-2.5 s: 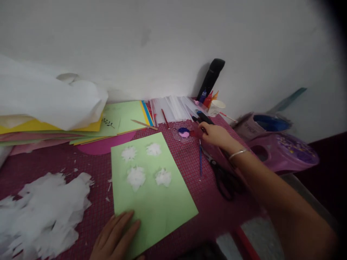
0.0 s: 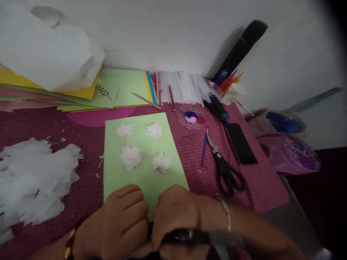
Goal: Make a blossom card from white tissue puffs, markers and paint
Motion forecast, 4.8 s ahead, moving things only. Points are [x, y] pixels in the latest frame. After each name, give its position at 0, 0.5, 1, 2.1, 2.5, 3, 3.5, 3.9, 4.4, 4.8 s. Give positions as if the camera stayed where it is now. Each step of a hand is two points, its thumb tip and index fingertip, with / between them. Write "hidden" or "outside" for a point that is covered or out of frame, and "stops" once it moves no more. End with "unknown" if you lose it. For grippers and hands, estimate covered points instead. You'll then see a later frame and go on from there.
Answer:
black dotted brush marker: [182, 236] [184, 233] [180, 198] [191, 145] [168, 132] [149, 133] [148, 132] [147, 132] [148, 133] [150, 135]
left hand: [154, 226]/[138, 233] [157, 224]/[142, 227] [150, 204]/[143, 210] [164, 199]/[155, 202] [164, 208]/[156, 206] [162, 207]/[155, 205] stops
right hand: [159, 257]/[161, 253] [153, 252]/[160, 243] [161, 198]/[161, 210] [181, 140]/[178, 143] [156, 134]/[153, 134] [141, 135]/[143, 135] [140, 134]/[141, 134] [139, 134]/[139, 134] [140, 136]/[141, 136] [142, 137]/[143, 138]

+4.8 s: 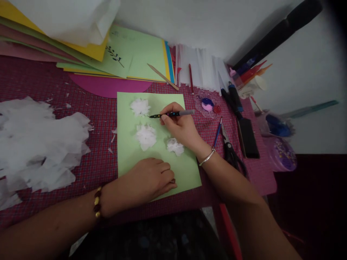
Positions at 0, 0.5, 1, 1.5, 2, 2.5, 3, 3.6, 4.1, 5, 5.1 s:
black dotted brush marker: [171, 114] [176, 117] [182, 123] [191, 132] [198, 141] [208, 133] [205, 177] [204, 172] [205, 191] [205, 206] [204, 208]
small brown marker cap: [173, 181] [173, 180] [173, 180] [173, 179] [173, 178] [174, 181] [164, 164] [152, 142] [154, 143] stops
left hand: [176, 185]/[167, 184] [176, 186]/[167, 183] [176, 185]/[167, 182] [176, 186]/[167, 182] [176, 185]/[167, 181] [178, 189]/[167, 184] [181, 208]/[168, 201] [158, 146]/[146, 149] stops
right hand: [162, 115]/[163, 116] [166, 119]/[166, 120] [173, 124]/[173, 124] [180, 133]/[181, 132] [187, 142]/[187, 142] [196, 133]/[196, 135] [196, 176]/[191, 172] [193, 170]/[189, 165] [193, 190]/[188, 185] [195, 203]/[192, 201] [193, 205]/[190, 204]

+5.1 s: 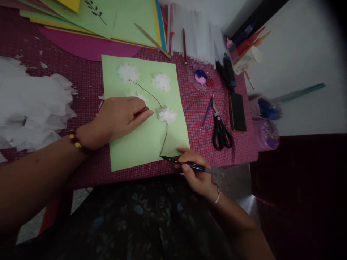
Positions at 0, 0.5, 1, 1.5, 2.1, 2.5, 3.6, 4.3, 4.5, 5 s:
black dotted brush marker: [191, 165] [191, 162] [191, 163] [190, 164] [194, 155] [194, 142] [196, 139] [201, 142] [199, 142] [189, 142]
small brown marker cap: [145, 109] [144, 109] [144, 109] [145, 109] [145, 109] [144, 109] [145, 110] [157, 134] [157, 135] [160, 140]
left hand: [150, 113]/[139, 117] [150, 112]/[139, 116] [150, 113]/[139, 117] [150, 112]/[138, 118] [150, 113]/[138, 117] [149, 113]/[137, 118] [152, 114]/[138, 118] [163, 140]/[151, 136] [164, 139]/[151, 137] [166, 145]/[152, 140]
right hand: [182, 165]/[179, 162] [182, 163]/[180, 158] [183, 163]/[180, 159] [181, 165]/[178, 160] [186, 154]/[185, 149] [188, 142]/[185, 137] [189, 137]/[187, 134] [198, 142]/[192, 139] [194, 141]/[189, 138] [185, 140]/[179, 138]

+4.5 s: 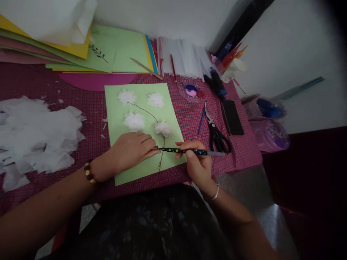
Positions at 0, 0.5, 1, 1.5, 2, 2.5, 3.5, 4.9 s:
black dotted brush marker: [191, 152] [184, 152] [181, 154] [200, 90] [193, 64] [207, 215] [170, 99] [173, 118]
small brown marker cap: [155, 148] [158, 152] [154, 156] [188, 75] [162, 69] [149, 101] [126, 157] [153, 148]
left hand: [161, 152]/[150, 150] [163, 156]/[151, 152] [164, 160]/[149, 158] [112, 109]/[113, 120] [108, 110]/[112, 123] [172, 215]/[158, 201] [148, 154]/[133, 164] [164, 151]/[145, 162]
right hand: [187, 151]/[182, 149] [178, 151]/[173, 150] [171, 155]/[168, 155] [191, 92]/[186, 87] [187, 69]/[178, 72] [195, 242]/[180, 244] [168, 94]/[168, 100] [177, 97]/[171, 110]

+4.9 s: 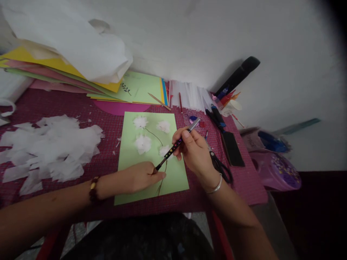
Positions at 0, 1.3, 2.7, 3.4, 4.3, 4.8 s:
black dotted brush marker: [177, 144] [176, 139] [159, 158] [197, 142] [177, 133] [182, 134]
small brown marker cap: [156, 170] [149, 142] [149, 152] hidden [157, 170] [152, 153]
left hand: [166, 173]/[148, 182] [151, 140]/[141, 156] [146, 149]/[137, 150] [161, 194]/[167, 192] [151, 172]/[157, 170] [147, 157]/[152, 153]
right hand: [182, 131]/[176, 139] [176, 142]/[169, 137] [162, 159]/[163, 158] [188, 143]/[182, 138] [174, 132]/[172, 132] [178, 132]/[177, 133]

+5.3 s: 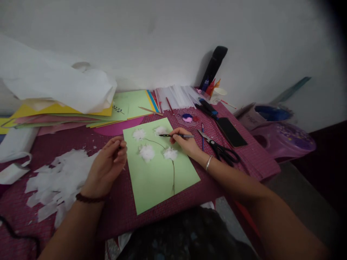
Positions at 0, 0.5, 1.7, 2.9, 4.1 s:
black dotted brush marker: [176, 136] [175, 138] [176, 137] [177, 139] [165, 141]
left hand: [122, 143]/[121, 140] [124, 149]/[123, 142] [123, 145]/[126, 148] stops
right hand: [173, 136]/[171, 136] [172, 140]/[171, 139] [172, 137]/[172, 138] [173, 139]/[173, 141] [164, 142]/[163, 141]

